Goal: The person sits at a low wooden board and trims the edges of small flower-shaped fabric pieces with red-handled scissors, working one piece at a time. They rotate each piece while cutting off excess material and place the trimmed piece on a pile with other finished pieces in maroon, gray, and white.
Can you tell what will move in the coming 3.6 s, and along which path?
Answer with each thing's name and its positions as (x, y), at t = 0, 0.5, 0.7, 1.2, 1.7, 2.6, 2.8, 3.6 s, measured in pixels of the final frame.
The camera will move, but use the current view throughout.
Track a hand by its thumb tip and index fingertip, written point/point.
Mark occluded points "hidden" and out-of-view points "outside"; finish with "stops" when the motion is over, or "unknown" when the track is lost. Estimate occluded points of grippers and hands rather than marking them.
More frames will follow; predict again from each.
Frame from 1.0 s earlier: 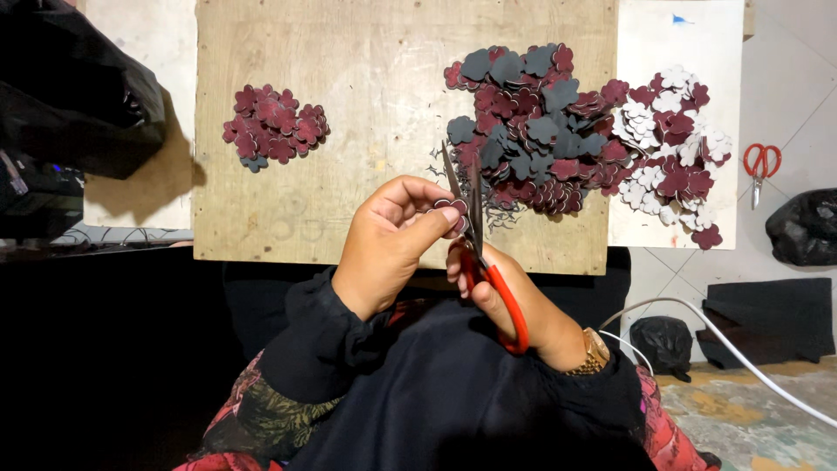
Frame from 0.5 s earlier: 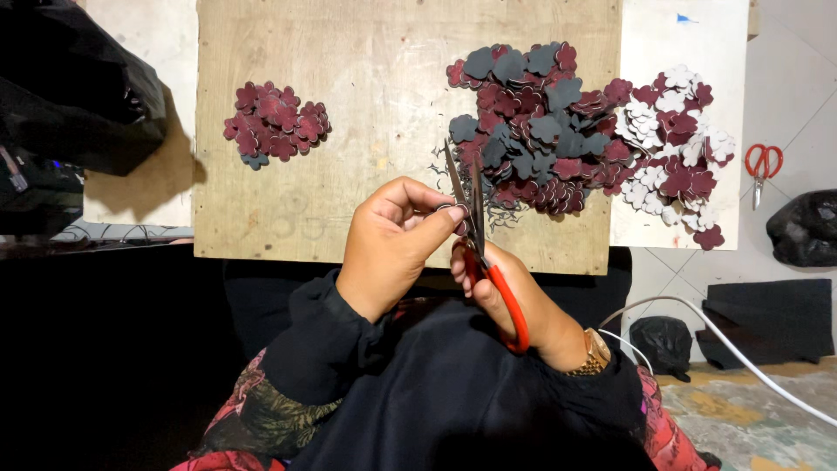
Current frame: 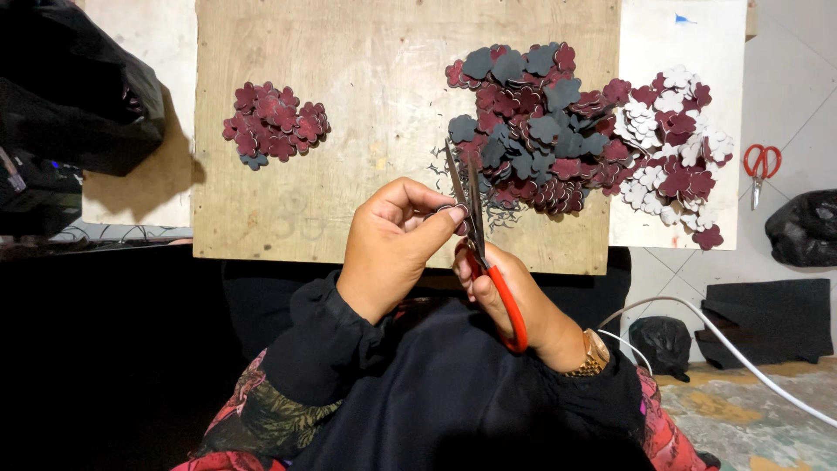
maroon fabric flower piece: (452, 218) (451, 216) (443, 213) (437, 202) (430, 197) (445, 197) (435, 201) (443, 210)
left hand: (453, 216)/(448, 206) (453, 216)/(448, 204) (451, 214)/(443, 194) (440, 207)/(424, 170) (434, 201)/(416, 164) (431, 197)/(433, 173) (430, 198)/(433, 182) (448, 210)/(433, 178)

